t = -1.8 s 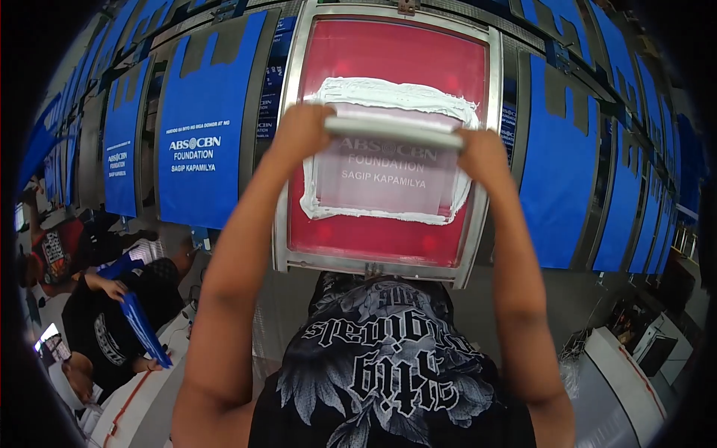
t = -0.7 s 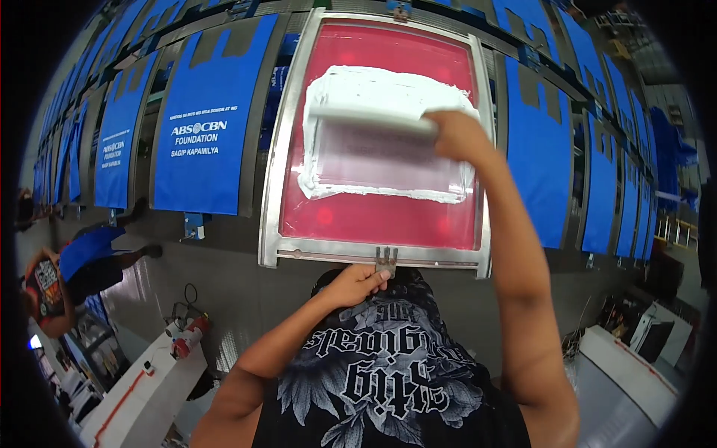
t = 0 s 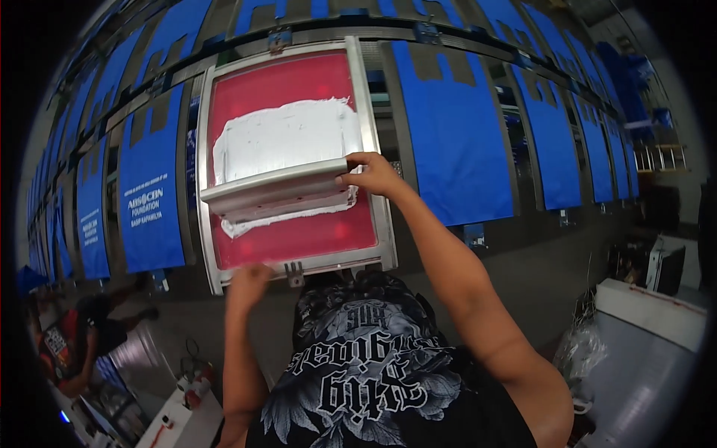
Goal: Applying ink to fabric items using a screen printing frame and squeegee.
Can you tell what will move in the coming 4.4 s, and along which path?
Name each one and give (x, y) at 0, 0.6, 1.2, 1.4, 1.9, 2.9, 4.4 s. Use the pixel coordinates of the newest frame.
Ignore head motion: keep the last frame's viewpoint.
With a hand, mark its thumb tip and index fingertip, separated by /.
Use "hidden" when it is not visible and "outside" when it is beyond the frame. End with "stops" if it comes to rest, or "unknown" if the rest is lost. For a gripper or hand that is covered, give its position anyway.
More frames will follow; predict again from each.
red screen printing frame: (289, 162) (368, 151) (455, 145) (457, 152) (457, 154) (459, 141) (459, 141)
metal-handled squeegee: (278, 190) (374, 169) (458, 158) (457, 159) (457, 161) (474, 191) (455, 136)
left hand: (268, 266)/(263, 270) (269, 218)/(263, 213) (378, 190)/(361, 187) (378, 183)/(365, 181) (380, 186)/(365, 182) (424, 214)/(431, 192) (417, 149)/(413, 135)
right hand: (341, 184)/(341, 167) (452, 167)/(448, 154) (511, 159)/(507, 150) (510, 159)/(504, 148) (511, 162)/(505, 152) (519, 193)/(511, 179) (500, 146)/(490, 137)

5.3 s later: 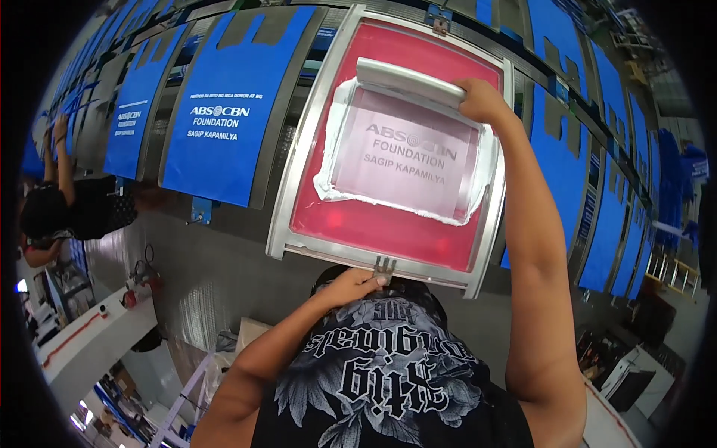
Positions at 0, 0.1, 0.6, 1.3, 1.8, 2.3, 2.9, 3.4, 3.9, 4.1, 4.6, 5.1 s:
red screen printing frame: (403, 149) (407, 146) (405, 143) (436, 160) (542, 203) stops
metal-handled squeegee: (412, 85) (410, 103) (388, 208) (432, 184) (542, 226) (540, 215) (537, 229) (560, 189) (541, 255) (557, 187) (551, 198) (541, 228)
left hand: (384, 280)/(377, 291) (390, 280)/(382, 296) (380, 269)/(367, 286) (309, 178)/(302, 170) (479, 220)/(469, 207) (487, 207)/(471, 195) (486, 215)/(470, 196) (531, 183)/(541, 171) (508, 255)/(520, 244) (533, 179)/(535, 169) (524, 193)/(528, 182) (512, 227)/(519, 214)
right hand: (468, 106)/(454, 88) (467, 132)/(451, 112) (447, 231)/(441, 208) (497, 208)/(498, 195) (578, 248)/(577, 239) (575, 234)/(574, 224) (572, 244)/(572, 232) (580, 212)/(580, 200) (564, 270)/(563, 256) (580, 206)/(577, 194) (573, 220)/(571, 205) (565, 248)/(563, 232)

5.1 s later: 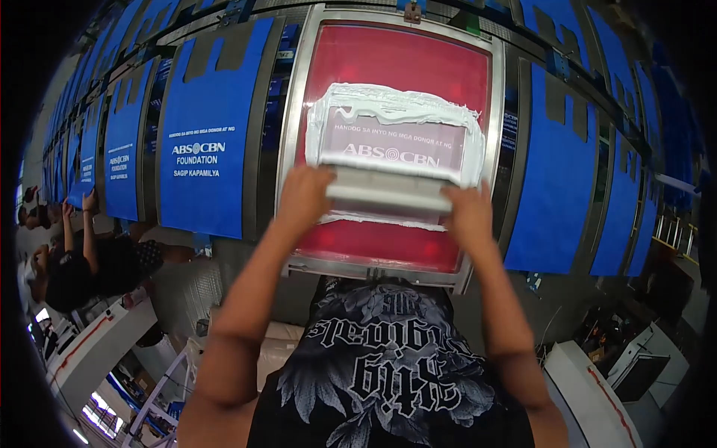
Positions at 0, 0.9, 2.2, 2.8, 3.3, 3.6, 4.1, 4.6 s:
red screen printing frame: (391, 152) (390, 151) (403, 159) (549, 196) (543, 198) (545, 200) (548, 192) (548, 192)
metal-handled squeegee: (388, 192) (388, 84) (397, 178) (549, 217) (544, 205) (545, 211) (551, 247) (550, 231)
left hand: (326, 197)/(332, 180) (377, 284)/(376, 294) (270, 192)/(272, 185) (481, 225)/(468, 211) (479, 212)/(464, 200) (482, 215)/(465, 201) (520, 248)/(527, 228) (509, 240)/(524, 224)
right hand: (456, 215)/(446, 191) (451, 97)/(434, 79) (464, 194)/(463, 182) (588, 235)/(586, 225) (583, 223)/(581, 212) (585, 226)/(582, 215) (579, 256)/(577, 245) (577, 244)/(578, 233)

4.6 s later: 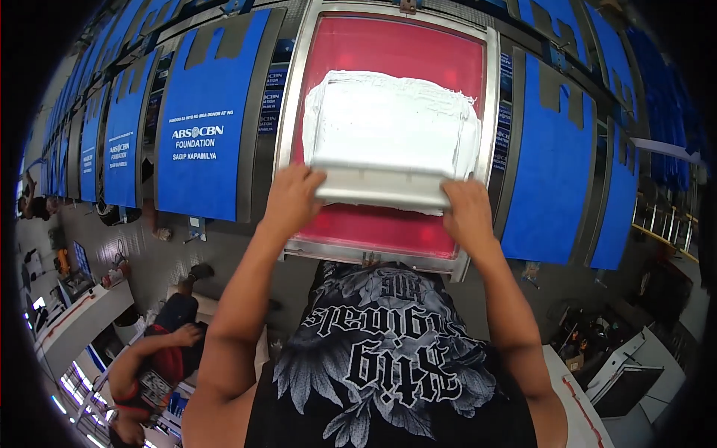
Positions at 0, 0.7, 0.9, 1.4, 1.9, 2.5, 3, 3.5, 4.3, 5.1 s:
red screen printing frame: (389, 139) (389, 139) (389, 139) (389, 139) (389, 139) (391, 138) (384, 133) (381, 147) (535, 182) (535, 187)
metal-handled squeegee: (382, 186) (381, 223) (390, 144) (386, 184) (393, 64) (388, 79) (366, 205) (383, 163) (540, 208) (537, 201)
left hand: (315, 199)/(323, 177) (313, 218)/(324, 201) (328, 148)/(332, 128) (322, 188)/(330, 173) (330, 104)/(310, 80) (379, 278)/(375, 293) (373, 263)/(364, 276) (271, 173)/(262, 168) (467, 206)/(455, 192) (470, 196)/(456, 181)
right hand: (454, 209)/(446, 190) (453, 231)/(441, 209) (463, 170)/(451, 146) (456, 210)/(446, 188) (477, 90)/(464, 73) (455, 98)/(435, 77) (434, 222)/(431, 203) (451, 180)/(451, 167) (581, 228)/(580, 214) (579, 217)/(578, 204)

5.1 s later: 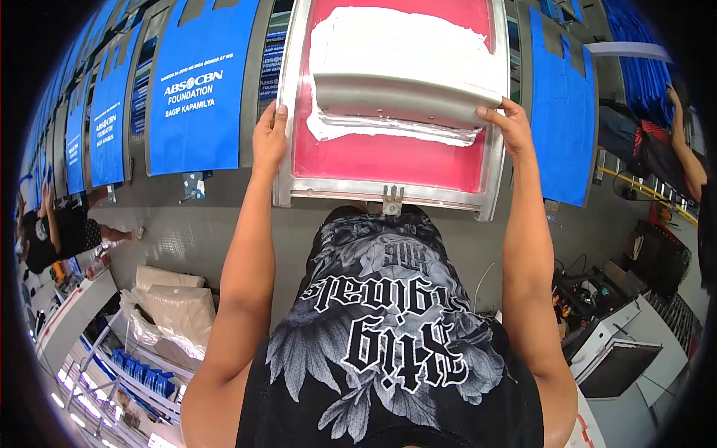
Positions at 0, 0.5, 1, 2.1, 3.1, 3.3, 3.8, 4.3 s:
metal-handled squeegee: (404, 101) (403, 130) (401, 130) (401, 90) (393, 18) (390, 9) (394, 153) (396, 114)
left hand: (286, 107)/(282, 99) (333, 130)/(335, 113) (320, 146)/(332, 122) (331, 93)/(331, 80) (385, 219)/(373, 227) (395, 217)/(388, 230) (400, 215)/(391, 235) (355, 174)/(341, 183)
right hand: (480, 112)/(480, 100) (480, 150)/(469, 127) (480, 149)/(468, 127) (482, 113)/(468, 93) (470, 32)/(458, 18) (456, 18)/(441, 4) (445, 175)/(430, 152) (473, 136)/(474, 118)

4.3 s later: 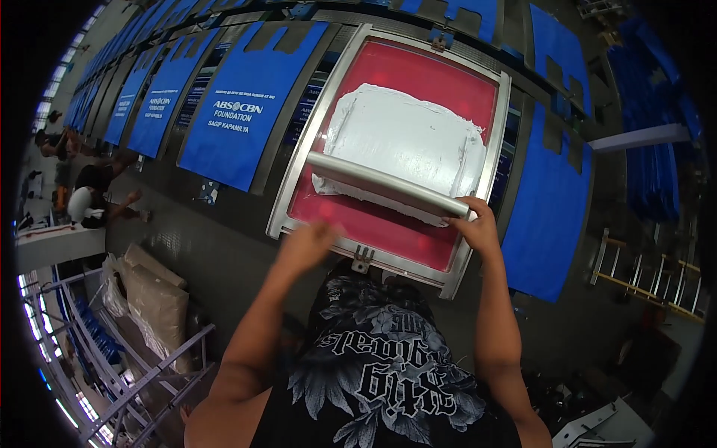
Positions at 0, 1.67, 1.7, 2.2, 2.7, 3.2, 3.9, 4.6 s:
metal-handled squeegee: (387, 187) (398, 175) (396, 174) (392, 180) (391, 196) (405, 125) (414, 119) (392, 173)
left hand: (338, 230)/(325, 235) (287, 165)/(290, 161) (287, 164)/(289, 160) (289, 160)/(294, 159) (299, 167)/(290, 151) (350, 125)/(361, 106) (367, 111)/(367, 99) (335, 164)/(340, 148)
right hand: (450, 218)/(455, 202) (461, 201)/(466, 193) (459, 199)/(465, 191) (455, 199)/(460, 190) (455, 225)/(461, 209) (464, 157)/(459, 141) (472, 145)/(465, 131) (464, 200)/(454, 181)

